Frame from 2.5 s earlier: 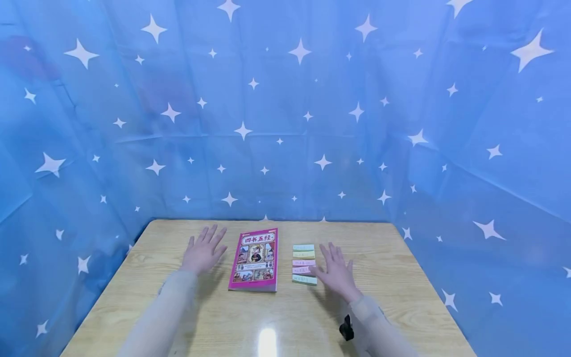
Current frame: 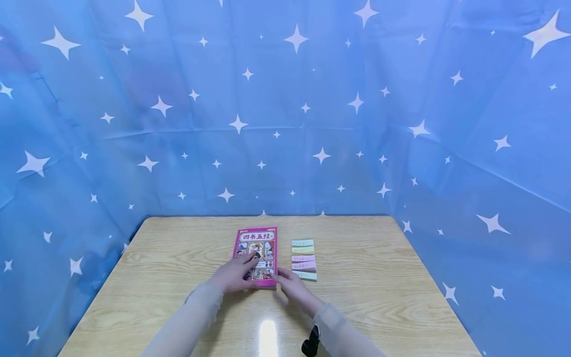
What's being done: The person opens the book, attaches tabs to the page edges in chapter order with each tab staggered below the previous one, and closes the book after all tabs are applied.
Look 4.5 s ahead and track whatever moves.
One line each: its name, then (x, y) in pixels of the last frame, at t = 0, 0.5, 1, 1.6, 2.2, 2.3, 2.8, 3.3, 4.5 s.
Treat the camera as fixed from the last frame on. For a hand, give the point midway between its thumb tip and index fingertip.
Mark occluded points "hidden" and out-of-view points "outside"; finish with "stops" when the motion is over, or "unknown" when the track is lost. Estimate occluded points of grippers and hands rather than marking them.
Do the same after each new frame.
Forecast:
left hand: (265, 272) (266, 280) (267, 282) (266, 279) (266, 276) (267, 274) (270, 267) (264, 255) (232, 230)
right hand: (282, 273) (287, 277) (288, 277) (288, 283) (283, 289) stops

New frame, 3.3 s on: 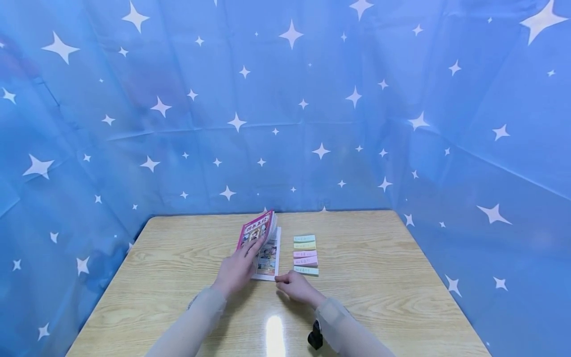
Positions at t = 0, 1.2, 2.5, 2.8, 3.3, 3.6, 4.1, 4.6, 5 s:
pink-covered illustrated book: (258, 249) (251, 246) (245, 250) (245, 251) (244, 251) (243, 251) (242, 254) stops
left hand: (265, 251) (233, 228) (228, 236) (229, 236) (228, 235) (225, 235) (216, 245) (211, 249) (234, 253)
right hand: (282, 283) (281, 284) (281, 286) (282, 287) (281, 288) (281, 289) (284, 293) stops

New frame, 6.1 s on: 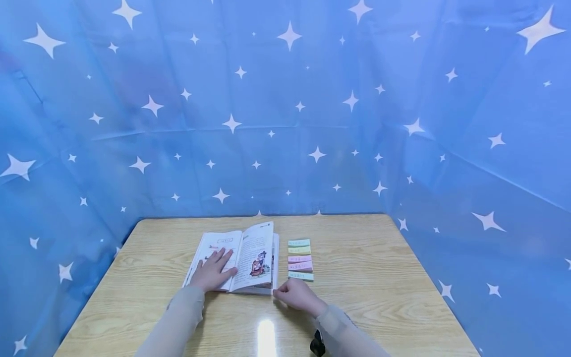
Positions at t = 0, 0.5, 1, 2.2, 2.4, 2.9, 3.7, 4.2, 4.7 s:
pink-covered illustrated book: (236, 260) (237, 261) (238, 264) (239, 265) (239, 266) (242, 268) stops
right hand: (286, 301) (285, 288) (263, 278) (253, 281) (248, 278) (245, 272) unknown

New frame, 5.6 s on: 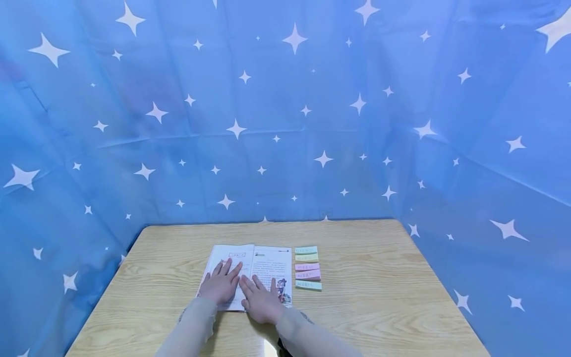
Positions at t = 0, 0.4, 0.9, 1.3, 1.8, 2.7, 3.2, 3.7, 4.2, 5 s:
right hand: (246, 292) (245, 307) (247, 318) (246, 317) (246, 310) (285, 283) (309, 274) (304, 298) (299, 314) (310, 250)

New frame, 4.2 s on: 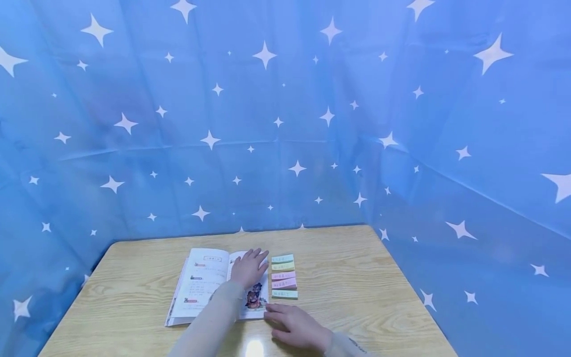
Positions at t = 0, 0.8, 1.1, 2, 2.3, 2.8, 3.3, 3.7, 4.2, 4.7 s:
left hand: (274, 258) (241, 282) (241, 291) unknown
right hand: (274, 323) (285, 258) (285, 256) (284, 259) (284, 258) (290, 260) (293, 262) (289, 256) (288, 257) (286, 266)

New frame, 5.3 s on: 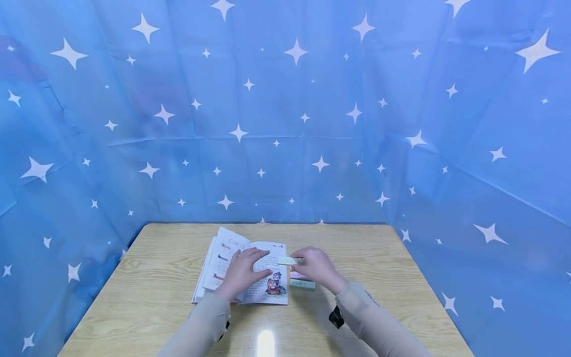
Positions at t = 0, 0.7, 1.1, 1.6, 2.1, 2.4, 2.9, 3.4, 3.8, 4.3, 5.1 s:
pale green sticky tab pad: (291, 261) (284, 264) (284, 264) (284, 262) (282, 262) (282, 262) (278, 264) (296, 284) (306, 295) (306, 302) (306, 304)
single pale green sticky tab: hidden hidden hidden hidden hidden hidden (287, 256) (298, 249) (296, 249) (298, 250) (298, 253)
left hand: (277, 262) (283, 266) (283, 266) (282, 265) (280, 263) (280, 264) (277, 266) (293, 284) (306, 295) (306, 303) (303, 309)
right hand: (298, 263) (291, 266) (293, 264) (299, 263) (298, 260) (298, 260) (305, 255) (309, 248) (313, 249) stops

